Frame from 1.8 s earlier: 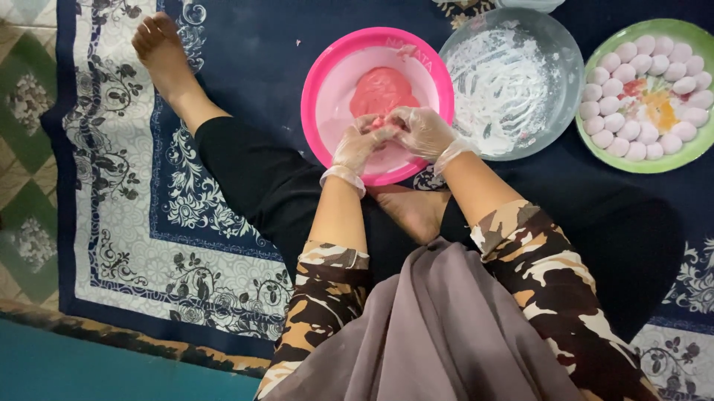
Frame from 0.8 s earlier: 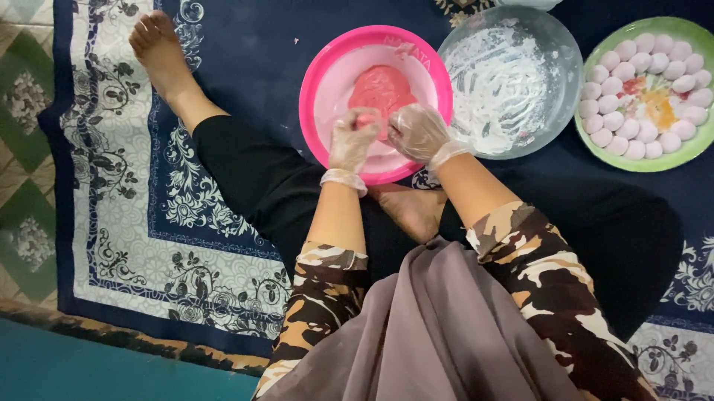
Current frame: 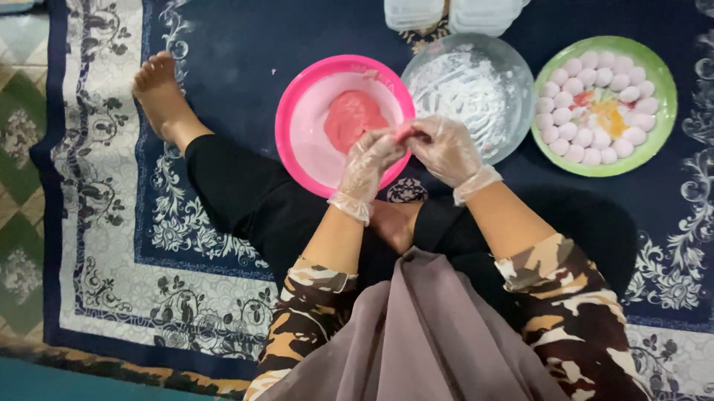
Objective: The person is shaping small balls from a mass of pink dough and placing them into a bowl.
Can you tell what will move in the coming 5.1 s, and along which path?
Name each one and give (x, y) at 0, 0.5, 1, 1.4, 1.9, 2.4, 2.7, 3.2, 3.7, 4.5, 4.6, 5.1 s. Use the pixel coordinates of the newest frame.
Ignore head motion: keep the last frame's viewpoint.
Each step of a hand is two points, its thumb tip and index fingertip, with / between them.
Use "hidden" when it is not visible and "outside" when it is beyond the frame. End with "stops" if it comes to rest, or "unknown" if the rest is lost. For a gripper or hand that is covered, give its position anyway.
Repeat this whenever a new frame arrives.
small piece of pink dough: (403, 133) (464, 150) (451, 145) (453, 145) (429, 161) (429, 157) (422, 142) (457, 138) (457, 154) (449, 156) (449, 158) (462, 148)
left hand: (396, 135)/(396, 128) (471, 152)/(464, 141) (449, 142)/(444, 137) (437, 144)/(439, 146) (430, 157)/(419, 156) (437, 159)/(433, 149) (430, 145)/(426, 133) (453, 154)/(440, 128) (455, 158)/(449, 139) (424, 140)/(431, 151) (423, 140)/(429, 150) (452, 165)/(453, 148)
right hand: (399, 140)/(400, 127) (467, 149)/(466, 136) (466, 138)/(459, 131) (480, 129)/(491, 132) (456, 143)/(455, 128) (453, 146)/(453, 132) (454, 145)/(454, 134) (457, 140)/(460, 128) (452, 166)/(457, 144) (466, 157)/(467, 146) (470, 151)/(474, 136) (463, 148)/(476, 141)

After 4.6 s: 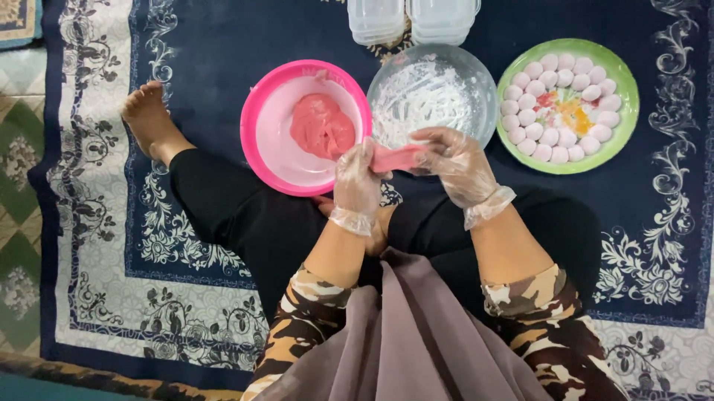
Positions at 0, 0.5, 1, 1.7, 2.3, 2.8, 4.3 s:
small piece of pink dough: (396, 158) (407, 148) (407, 147) (410, 157) (413, 145) (406, 149) (411, 145)
left hand: (372, 143)/(380, 152) (403, 165)/(404, 150) (418, 155)/(404, 138) (422, 161)/(414, 146) (400, 149)/(402, 141) (395, 148)/(388, 133) (378, 144)/(384, 148)
right hand: (412, 151)/(416, 136) (403, 148)/(412, 140) (407, 149)/(418, 135) (401, 160)/(406, 144) (425, 138)/(441, 132) (406, 156)/(412, 129) (436, 126)/(449, 128)

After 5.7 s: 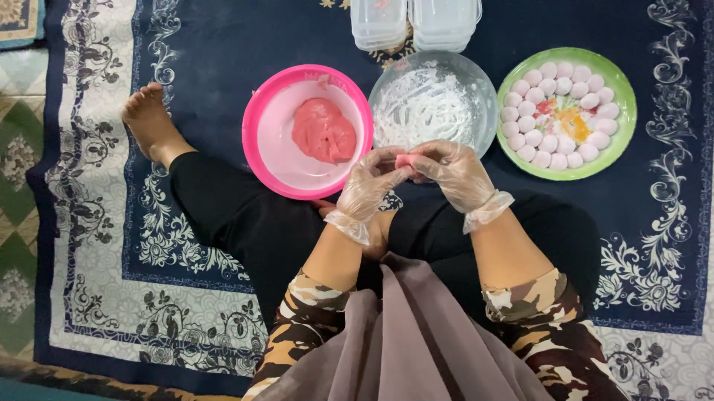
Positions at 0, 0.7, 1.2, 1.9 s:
small piece of pink dough: (405, 162) (411, 148) (415, 146) (392, 146)
left hand: (413, 167)/(403, 148) (391, 151)/(382, 140) (396, 156)/(388, 145) (386, 156)/(377, 146)
right hand: (406, 158)/(406, 154) (435, 139)/(427, 127) (441, 130)/(449, 122) (428, 145)/(425, 126)

